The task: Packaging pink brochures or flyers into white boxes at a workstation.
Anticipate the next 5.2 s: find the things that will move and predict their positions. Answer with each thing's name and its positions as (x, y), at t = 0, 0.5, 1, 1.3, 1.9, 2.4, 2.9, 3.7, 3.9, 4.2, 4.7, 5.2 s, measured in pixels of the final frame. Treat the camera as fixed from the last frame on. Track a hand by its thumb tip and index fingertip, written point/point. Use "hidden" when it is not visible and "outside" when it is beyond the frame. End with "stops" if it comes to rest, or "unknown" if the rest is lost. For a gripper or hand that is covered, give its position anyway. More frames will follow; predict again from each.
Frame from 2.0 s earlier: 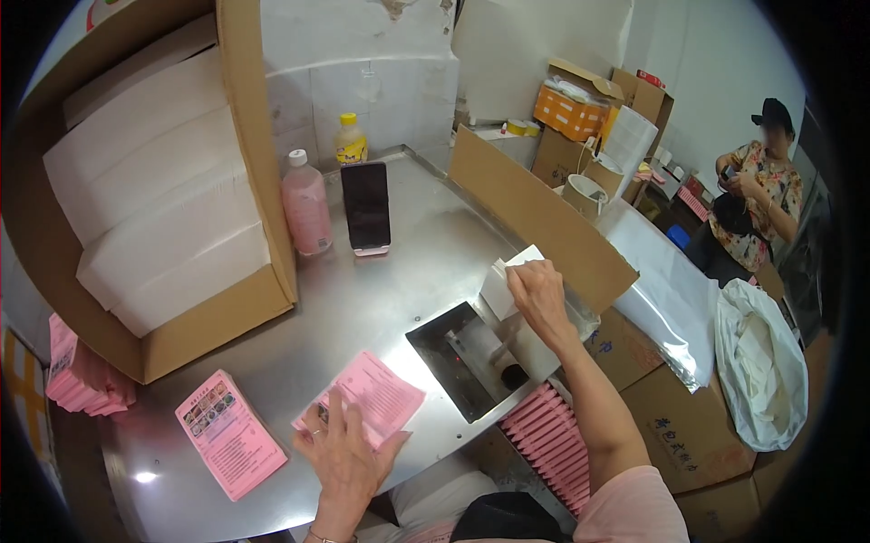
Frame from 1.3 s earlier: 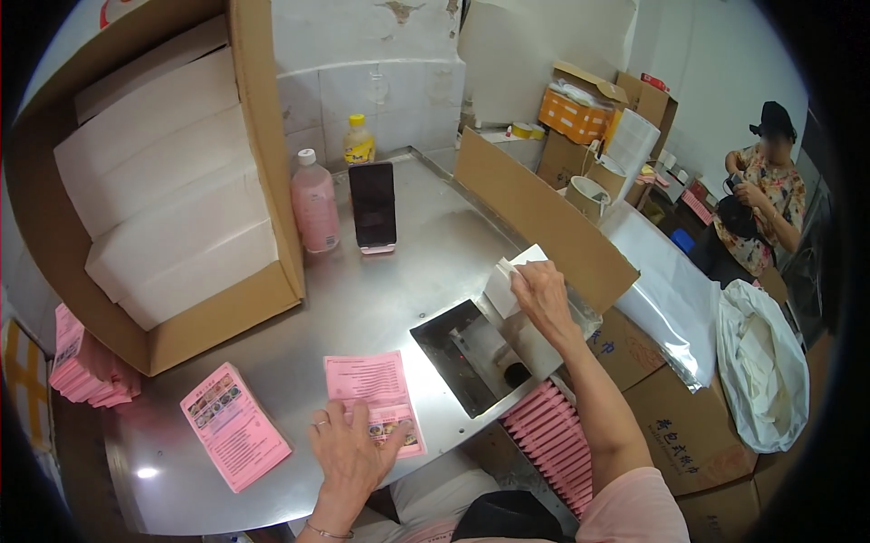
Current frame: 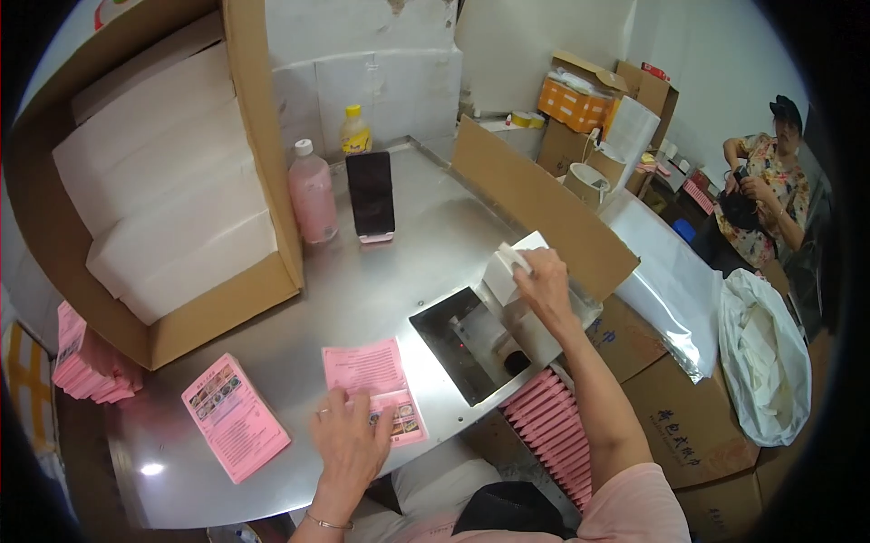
pink printed wrapper: (372, 390) (392, 394) (466, 354) (490, 347) hidden hidden hidden hidden hidden hidden hidden hidden
pink printed wrapper: (234, 417) (234, 417) (234, 417) (236, 408) (404, 396) (366, 406) (386, 391) (388, 361) (451, 343) (480, 338) (480, 338) hidden
pink printed wrapper: hidden hidden hidden hidden (235, 419) (235, 419) (235, 419) (235, 419) (235, 419) (238, 411) (383, 397) (405, 393)
folded white tissue: (515, 258) (407, 403) hidden hidden hidden hidden hidden hidden hidden hidden hidden hidden
folded white tissue: hidden hidden hidden (525, 255) (420, 398) hidden hidden hidden hidden hidden hidden hidden
folded white tissue: hidden hidden hidden hidden hidden hidden hidden hidden hidden (517, 257) (515, 263) (408, 438)
left hand: (388, 412)/(366, 399) (398, 436)/(379, 393) (328, 454)/(330, 440) (226, 434)/(225, 425) (415, 440)/(406, 406) (396, 428)/(373, 398) (417, 427)/(374, 397) (412, 428)/(398, 377) (384, 450)/(371, 403) (248, 436)/(239, 416) (388, 422)/(377, 401) (409, 441)/(385, 402)
right hand: (521, 270)/(520, 255) (402, 426)/(387, 406) (479, 336)/(485, 331) (512, 274)/(519, 267) (454, 409)/(435, 395) (485, 307)/(487, 285) (513, 269)/(514, 268) (413, 401)/(401, 382) (451, 355)/(452, 346) (505, 288)/(510, 280) (514, 273)/(518, 273) (432, 434)/(408, 425)

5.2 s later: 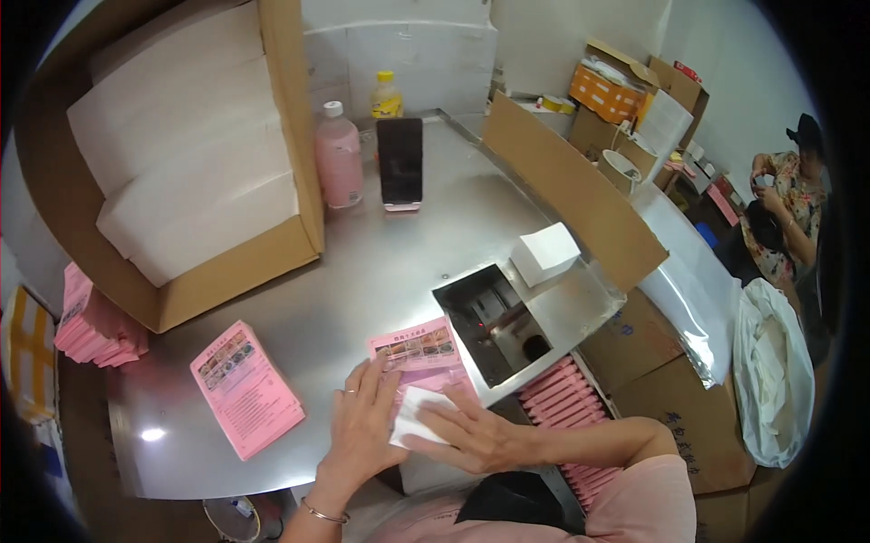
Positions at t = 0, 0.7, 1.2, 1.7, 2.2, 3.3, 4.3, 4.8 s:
pink printed wrapper: (421, 369) (406, 358) (431, 359) (469, 336) (512, 328) hidden hidden hidden
pink printed wrapper: (246, 388) (246, 388) (246, 388) (246, 388) (263, 375) (389, 372) (390, 367) (398, 369)
folded white tissue: hidden (537, 248) (428, 402) hidden hidden hidden hidden hidden
left hand: (420, 421)/(401, 377) (426, 393)/(394, 366) (418, 411)/(407, 359) (380, 435)/(378, 400) (272, 399)/(269, 380) (403, 395)/(384, 363) (417, 405)/(383, 366) (414, 396)/(384, 375)
right hand: (446, 414)/(423, 404) (536, 259)/(541, 258) (444, 408)/(427, 393) (489, 329)/(490, 327) (537, 265)/(541, 257) (512, 268)/(526, 269) (517, 260)/(528, 268) (531, 263)/(537, 266)

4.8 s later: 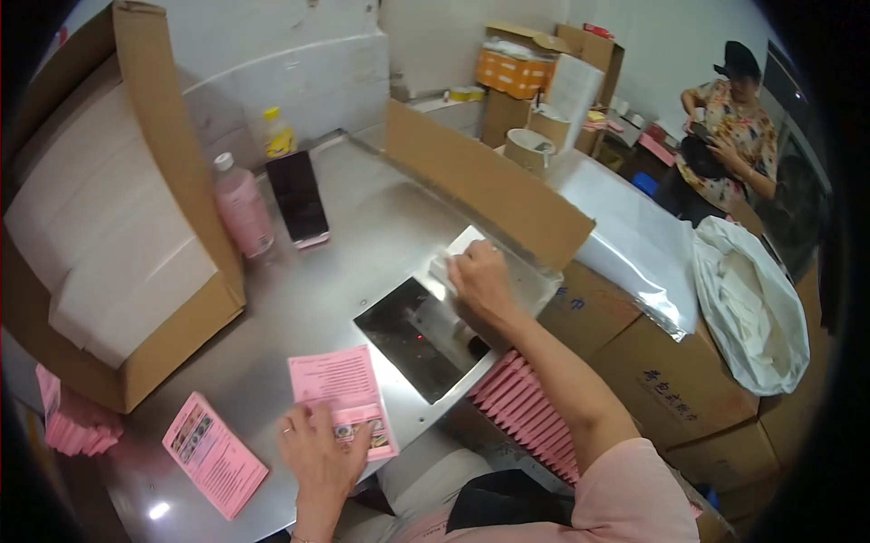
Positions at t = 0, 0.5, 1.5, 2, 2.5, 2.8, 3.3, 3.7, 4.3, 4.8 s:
pink printed wrapper: (343, 403) (378, 413) (446, 333) hidden hidden hidden hidden hidden hidden hidden
pink printed wrapper: (213, 455) (213, 455) (211, 454) (323, 423) (337, 386) (329, 410) (342, 399) (343, 399) (437, 341) (437, 341)
folded white tissue: (446, 265) (383, 325) hidden hidden hidden hidden hidden hidden hidden hidden
left hand: (360, 428)/(324, 415) (368, 448)/(347, 411) (209, 473)/(205, 462) (360, 433)/(349, 428) (386, 434)/(337, 390) (375, 433)/(337, 405) (376, 430)/(346, 412) (381, 446)/(347, 396) (293, 463)/(261, 436) (224, 486)/(195, 469)
right hand: (448, 266)/(456, 268) (413, 363)/(387, 346) (450, 272)/(457, 270) (467, 268)/(459, 252) (363, 425)/(346, 409) (445, 285)/(449, 273) (463, 275)/(460, 261) (372, 432)/(357, 418) (449, 292)/(450, 278) (483, 281)/(488, 272)

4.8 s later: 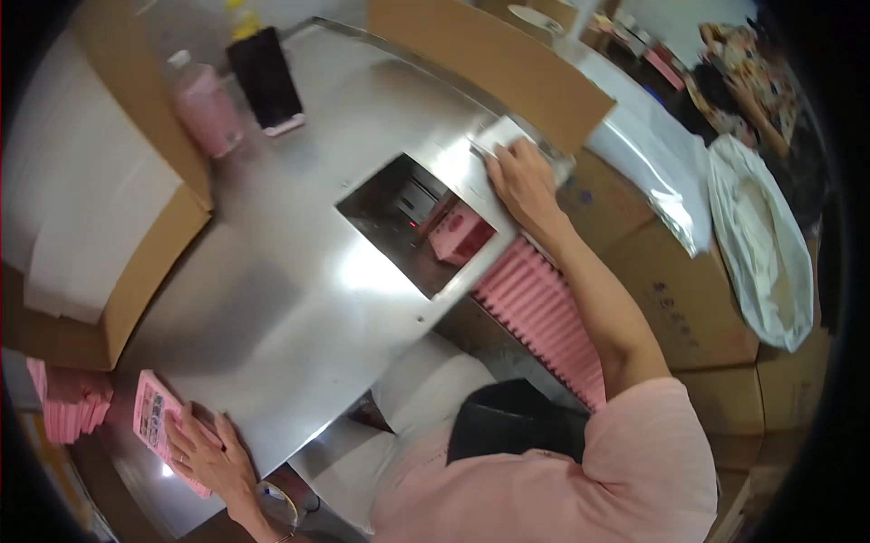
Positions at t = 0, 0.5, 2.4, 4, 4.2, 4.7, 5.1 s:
long stack of white tissues: hidden hidden (29, 156) (34, 124) (38, 118) hidden (27, 288)
right hand: (492, 164)/(498, 155) (493, 158)/(498, 151) (486, 160)/(484, 135) (73, 80)/(105, 16) (68, 83)/(98, 8) unknown

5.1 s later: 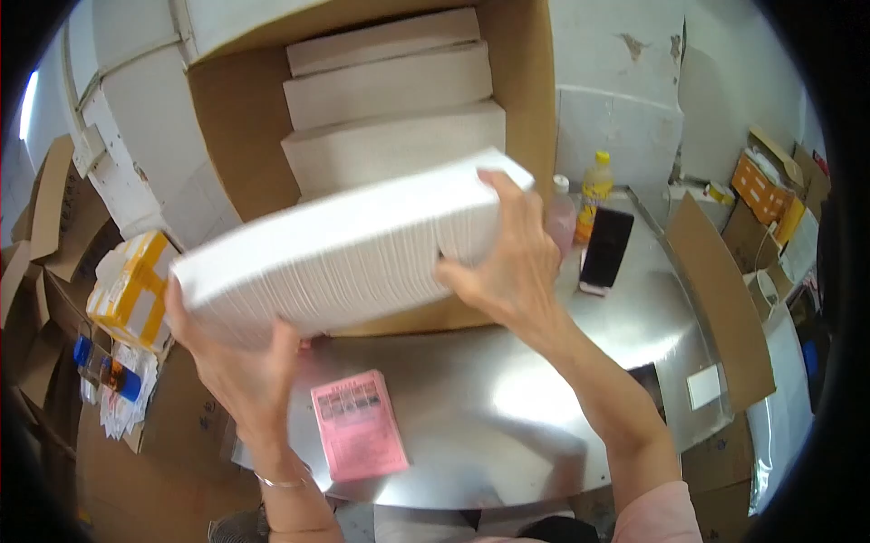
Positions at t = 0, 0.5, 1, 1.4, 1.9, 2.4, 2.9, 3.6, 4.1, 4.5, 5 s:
long stack of white tissues: (353, 251) (508, 363) (491, 373) (462, 375) (460, 374) (432, 379) (439, 379) hidden hidden hidden hidden
short stack of white tissues: hidden hidden hidden (661, 307) (692, 321) (692, 321) (692, 321) (692, 321) (692, 321) (692, 321) (713, 368)
short stack of white tissues: hidden hidden hidden hidden hidden (653, 316) (656, 319) (656, 319) (656, 319) (656, 319) (685, 353)
short stack of white tissues: hidden hidden hidden hidden hidden hidden hidden (549, 353) (625, 314) (625, 314) (662, 331)
short stack of white tissues: hidden hidden hidden hidden hidden hidden hidden (485, 364) (544, 361) (583, 312) (630, 315)
thin bunch of white tissues: (704, 387) (704, 387) (704, 387) (704, 387) (704, 387) (704, 387) (704, 387) (704, 387) (684, 373) (676, 391) (722, 385)
left hand: (287, 314)/(182, 271) (449, 396)/(395, 357) (543, 405)/(545, 357) (554, 411)/(574, 366) (524, 415)/(539, 369) (508, 422)/(520, 374) (392, 393)/(348, 366) (508, 382)/(442, 327) (553, 368)/(544, 338) (584, 305)/(584, 308) (622, 307)/(615, 310)
right hand: (462, 255)/(497, 172) (592, 366)/(599, 320) (573, 379)/(586, 339) (645, 347)/(666, 318) (529, 389)/(543, 344) (633, 353)/(624, 322) (500, 410)/(514, 339) (543, 386)/(568, 346) (662, 381)/(691, 363) (673, 406)/(676, 401) (720, 387)/(713, 389)

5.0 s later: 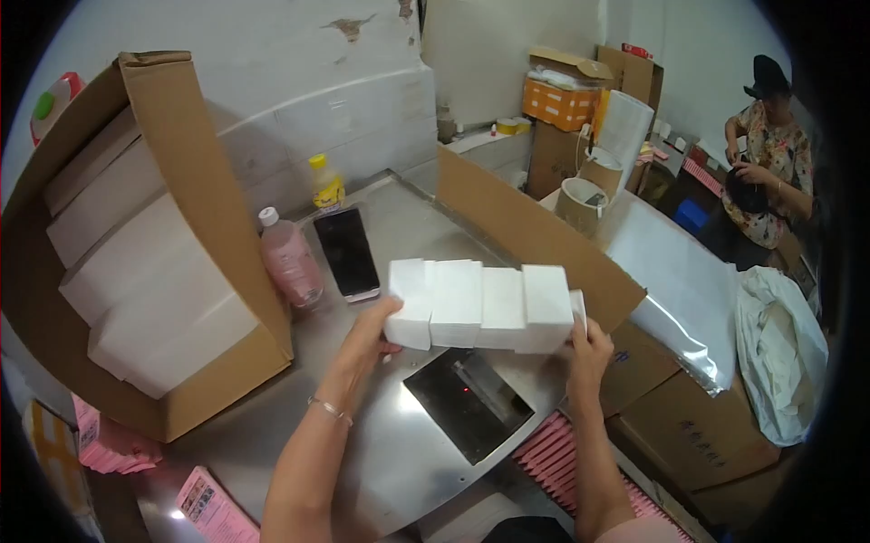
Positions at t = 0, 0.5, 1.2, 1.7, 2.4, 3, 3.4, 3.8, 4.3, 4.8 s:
pink printed wrapper: (215, 508) (215, 508) (215, 508) (226, 497) (409, 452) (415, 445) (403, 457) (433, 410) (495, 393) hidden
pink printed wrapper: hidden hidden hidden hidden (251, 531) (251, 531) (251, 531) (251, 531) (238, 485) (311, 499)
short stack of white tissues: (503, 307) (517, 290) stops
short stack of white tissues: (457, 301) (489, 263) stops
short stack of white tissues: (411, 303) (460, 243) stops
thin bunch of white tissues: (578, 311) (604, 332) (545, 298) hidden hidden hidden hidden hidden hidden hidden
folded white tissue: hidden hidden hidden hidden hidden (549, 299) (414, 490) hidden hidden hidden
left hand: (397, 299)/(403, 302) (442, 272)/(416, 257) (249, 500)/(216, 483) (225, 496)/(218, 493) (426, 472)/(391, 437) (429, 476)/(404, 455) (391, 489)/(378, 453) (368, 512)/(357, 480) (240, 490)/(227, 481) (341, 487)/(335, 485)
right hand: (573, 317)/(566, 321) (608, 342)/(609, 335) (537, 319)/(539, 309) (544, 313)/(546, 311) (416, 482)/(398, 468) (542, 324)/(545, 319) (415, 502)/(392, 481) (434, 426)/(433, 414) (535, 324)/(542, 311) (539, 315)/(541, 313)

